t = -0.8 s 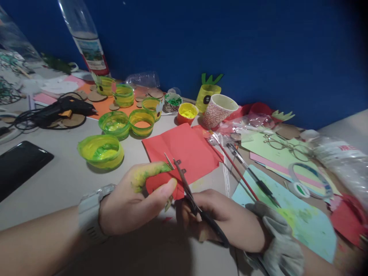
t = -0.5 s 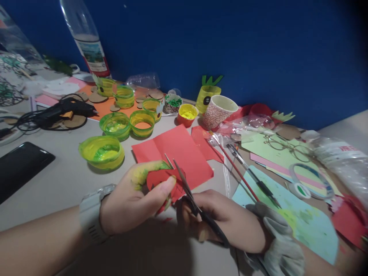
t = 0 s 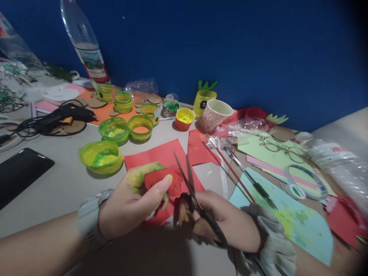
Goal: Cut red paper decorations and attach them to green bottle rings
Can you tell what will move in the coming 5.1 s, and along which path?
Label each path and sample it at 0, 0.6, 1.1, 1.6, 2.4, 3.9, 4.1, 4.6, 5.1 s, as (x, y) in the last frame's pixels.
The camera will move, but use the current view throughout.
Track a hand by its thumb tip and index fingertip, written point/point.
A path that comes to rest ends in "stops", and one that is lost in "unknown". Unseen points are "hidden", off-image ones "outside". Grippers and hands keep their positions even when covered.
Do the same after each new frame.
black-handled scissors: (194, 201) (226, 185) (225, 187) (221, 179) (219, 178) (214, 182) (217, 176) (209, 170) (193, 199)
spiky red paper cutout: (163, 181) (173, 184) (175, 190) (172, 182) (177, 187) (178, 182) (179, 188) (176, 177) (167, 163)
left hand: (170, 177)/(164, 197) (180, 181)/(175, 196) (181, 186)/(177, 196) (181, 180)/(178, 195) (182, 187)/(181, 197) (183, 191)/(183, 202) (183, 198)/(181, 208) (182, 187)/(184, 198) (171, 170)/(171, 197)
right hand: (182, 228)/(189, 227) (188, 189)/(187, 193) (188, 190)/(189, 198) (188, 184)/(189, 186) (188, 188)/(192, 194) (183, 198)/(189, 197) (188, 190)/(190, 190) (206, 184)/(191, 195) (193, 222)/(186, 225)

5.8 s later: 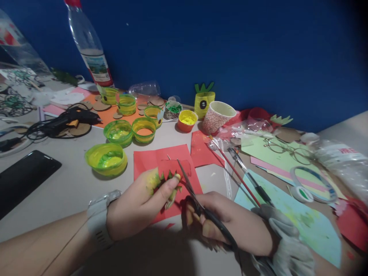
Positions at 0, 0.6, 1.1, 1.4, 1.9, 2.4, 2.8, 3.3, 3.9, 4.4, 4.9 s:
black-handled scissors: (196, 203) (196, 204) (196, 204) (196, 204) (194, 203) (197, 196) (219, 167) (219, 177) (235, 179) (222, 190) (218, 193)
spiky red paper cutout: (174, 169) (173, 168) (174, 168) (173, 168) (172, 168) (168, 160) (186, 185) (188, 183) (195, 180) (187, 189) (182, 200)
left hand: (177, 176)/(170, 198) (178, 176)/(170, 197) (177, 175)/(170, 196) (177, 175)/(170, 197) (176, 177)/(169, 199) (172, 168)/(171, 192) (190, 190)/(185, 206) (189, 196)/(185, 205) (194, 200)/(188, 205) (185, 183)/(183, 192) (186, 184)/(182, 195)
right hand: (198, 228)/(197, 232) (194, 228)/(198, 231) (190, 226)/(197, 231) (189, 223)/(195, 230) (189, 222)/(195, 230) (187, 214)/(192, 219) (197, 179)/(201, 193) (192, 186)/(200, 192) (198, 183)/(204, 188) (188, 200)/(195, 199) (186, 201)/(193, 205)

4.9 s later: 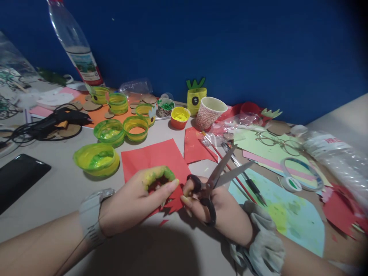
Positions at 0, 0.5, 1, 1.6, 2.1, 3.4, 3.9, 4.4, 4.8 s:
black-handled scissors: (209, 188) (210, 182) (211, 182) (211, 182) (213, 186) (188, 197) (188, 200) (187, 199) (199, 177)
spiky red paper cutout: (174, 197) (176, 190) (174, 188) (175, 191) (171, 188) (165, 182) (163, 184) (158, 184) (161, 178)
left hand: (177, 181)/(174, 192) (177, 185)/(177, 192) (179, 185)/(175, 195) (180, 187)/(175, 195) (181, 189)/(173, 202) (173, 177)/(166, 199) (171, 177)/(163, 199) (168, 176)/(161, 197) (172, 179)/(172, 192)
right hand: (177, 197)/(185, 201) (177, 199)/(184, 195) (180, 193)/(187, 195) (182, 191)/(186, 197) (181, 196)/(187, 198) (180, 221)/(183, 223) (180, 220)/(185, 224) (174, 218)/(186, 222) (180, 191)/(179, 187)

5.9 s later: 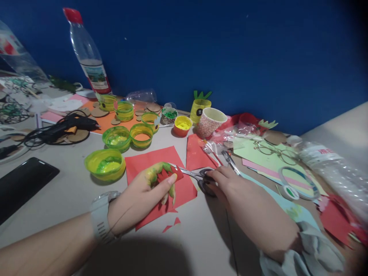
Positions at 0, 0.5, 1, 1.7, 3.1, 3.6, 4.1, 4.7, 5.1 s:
spiky red paper cutout: (170, 175) (176, 200) (183, 193) (187, 192) (186, 186) (184, 187) (187, 186) (201, 172) (210, 162)
green bottle ring: (141, 136) (141, 136) (141, 136) (141, 136) (141, 136) (141, 136) (146, 142) (168, 176) (173, 171)
wide yellow-green bottle piece: (105, 165) (105, 165) (105, 165) (104, 164) hidden (84, 142) stops
left hand: (178, 173)/(177, 184) (185, 203)/(180, 214) (149, 227)/(137, 175) (119, 170)/(89, 149) unknown
right hand: (215, 182)/(210, 183) (189, 197)/(192, 202) (196, 187)/(196, 197) (203, 187)/(200, 194) (199, 183)/(198, 192) (198, 185)/(198, 193) (201, 184)/(201, 192) (214, 172)/(211, 179) (220, 163)/(219, 172)

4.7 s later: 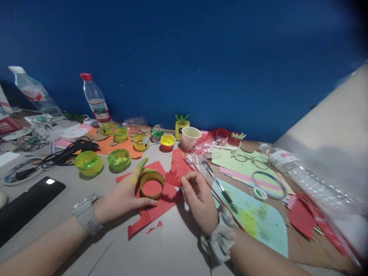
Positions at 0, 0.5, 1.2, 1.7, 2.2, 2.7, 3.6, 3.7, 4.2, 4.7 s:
spiky red paper cutout: (174, 179) (181, 170) (165, 180) (165, 179) (164, 183) (164, 184) (170, 186) (171, 186) (170, 187) (171, 184)
green bottle ring: (152, 185) (155, 180) (162, 206) (162, 201) (164, 204) (163, 201) (167, 204) (167, 202) (167, 204) (167, 200)
left hand: (158, 198)/(149, 157) (161, 189)/(149, 154) (168, 222)/(169, 175) (162, 224)/(153, 163) (162, 220)/(160, 169) (163, 219)/(162, 172) (167, 222)/(171, 187) (167, 222)/(171, 185) (170, 226)/(172, 187) (169, 220)/(172, 186)
right hand: (183, 178)/(183, 184) (187, 170)/(189, 178) (176, 185)/(177, 188) (176, 184)/(177, 187) (174, 188)/(176, 190) (174, 189)/(175, 187) (177, 189)/(180, 197) (177, 189)/(179, 195) (175, 191)/(176, 195) (177, 189)/(183, 197)

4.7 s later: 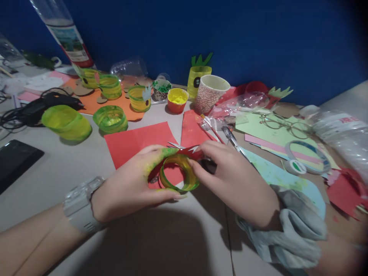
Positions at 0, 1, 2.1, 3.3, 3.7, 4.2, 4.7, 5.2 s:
black-handled scissors: (193, 150) hidden hidden (183, 152) (196, 153) (198, 156) (199, 141) (197, 133)
red paper sheet: (143, 147) (143, 147) (143, 147) (143, 147) (143, 147) (143, 147) (143, 147) (161, 180)
spiky red paper cutout: (189, 153) (177, 132) (163, 93) (152, 101) stops
green bottle ring: (179, 173) (173, 156) (156, 112) (146, 120) stops
left hand: (184, 197)/(187, 156) (174, 176)/(165, 124) (146, 130)/(148, 148) (89, 112)/(119, 128) (98, 111)/(120, 127) (100, 112)/(121, 129) (127, 122)/(137, 142) (146, 138)/(161, 167)
right hand: (192, 160)/(201, 169) (179, 171)/(182, 150) (158, 120)/(164, 112) (184, 155)/(186, 155) (211, 152)/(205, 154) (222, 163)/(215, 163) (198, 148)/(200, 143) (183, 131)/(191, 137)

